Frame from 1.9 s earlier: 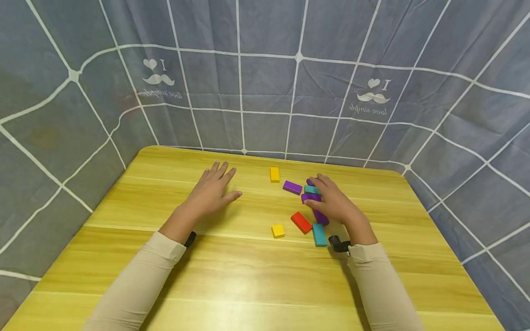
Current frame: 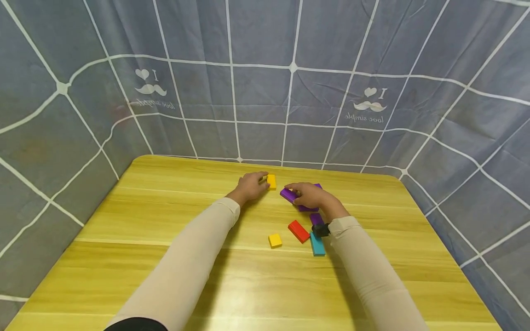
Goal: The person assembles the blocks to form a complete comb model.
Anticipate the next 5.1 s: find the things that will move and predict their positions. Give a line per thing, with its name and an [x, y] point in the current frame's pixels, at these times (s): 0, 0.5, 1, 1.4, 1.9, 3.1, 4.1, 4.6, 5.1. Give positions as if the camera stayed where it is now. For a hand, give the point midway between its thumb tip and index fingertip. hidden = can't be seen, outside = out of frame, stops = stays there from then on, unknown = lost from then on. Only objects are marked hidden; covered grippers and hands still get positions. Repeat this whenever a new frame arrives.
purple rectangular block: [289, 196] [287, 198] [283, 200] [282, 201] [280, 201] [272, 200] stops
left hand: [266, 178] [267, 182] [267, 180] [267, 182] [266, 182] [267, 182] [267, 184] [267, 193] [266, 197]
right hand: [286, 195] [284, 198] [282, 201] [281, 201] [279, 201] [272, 200] stops

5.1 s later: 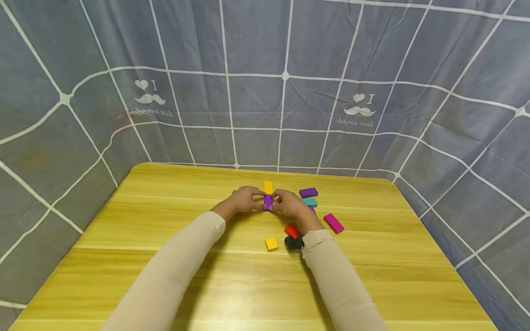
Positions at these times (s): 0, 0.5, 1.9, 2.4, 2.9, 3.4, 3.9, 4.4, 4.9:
right hand: [268, 205] [268, 203] [308, 215] [312, 222] [312, 228] [312, 229] [313, 228] [313, 229] [311, 221]

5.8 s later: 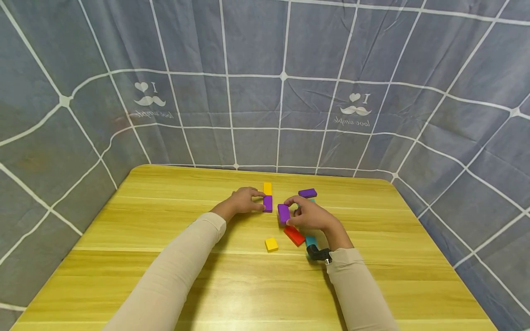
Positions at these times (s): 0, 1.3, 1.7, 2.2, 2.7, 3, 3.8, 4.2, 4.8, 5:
purple rectangular block: [284, 214] [269, 220] stops
right hand: [283, 215] [269, 221] [267, 221] [267, 220] [266, 220] [266, 220] [266, 220] [266, 219] [269, 232] [269, 238]

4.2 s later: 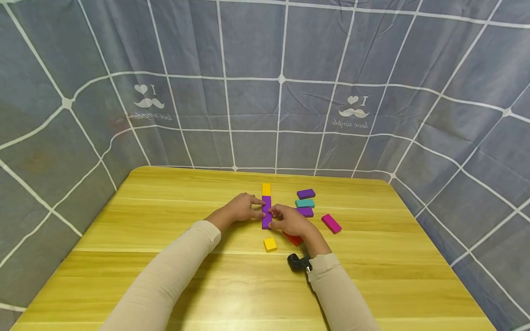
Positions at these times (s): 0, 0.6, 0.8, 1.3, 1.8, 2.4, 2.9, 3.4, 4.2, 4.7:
small yellow square block: [270, 245] [270, 245] [270, 245] [270, 245] [270, 242] [270, 237] [269, 234] stops
right hand: [266, 220] [269, 233] [269, 238] [270, 246] [270, 243] [269, 238] [268, 236] [267, 235] [267, 233] [292, 212]

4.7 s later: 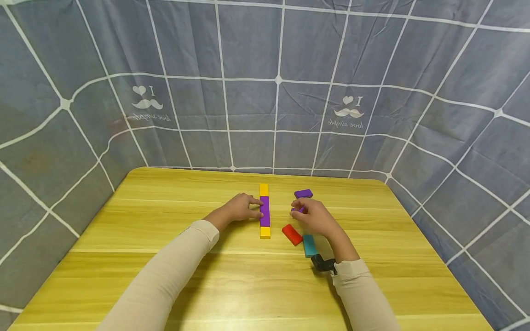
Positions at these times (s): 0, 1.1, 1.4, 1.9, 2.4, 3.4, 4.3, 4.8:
magenta rectangular block: [328, 222] [328, 222] [328, 221] [328, 221] [328, 224] [328, 225] [318, 222] [306, 221]
right hand: [289, 212] [329, 214] [329, 218] [326, 218] [326, 224] [327, 226] [316, 224] [303, 223]

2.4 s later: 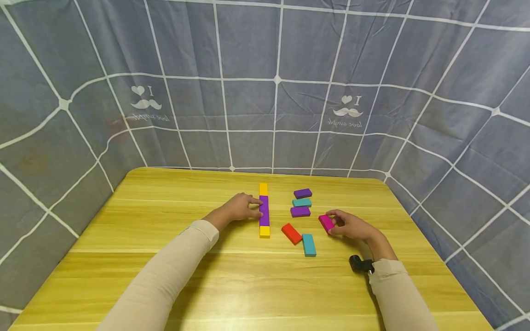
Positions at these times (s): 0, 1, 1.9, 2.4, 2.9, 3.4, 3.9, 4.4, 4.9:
magenta rectangular block: [327, 223] [327, 225] [317, 221] [304, 221] [287, 228] [273, 243] [270, 248] stops
right hand: [325, 224] [326, 226] [315, 224] [302, 223] [284, 231] [271, 245] [268, 251] stops

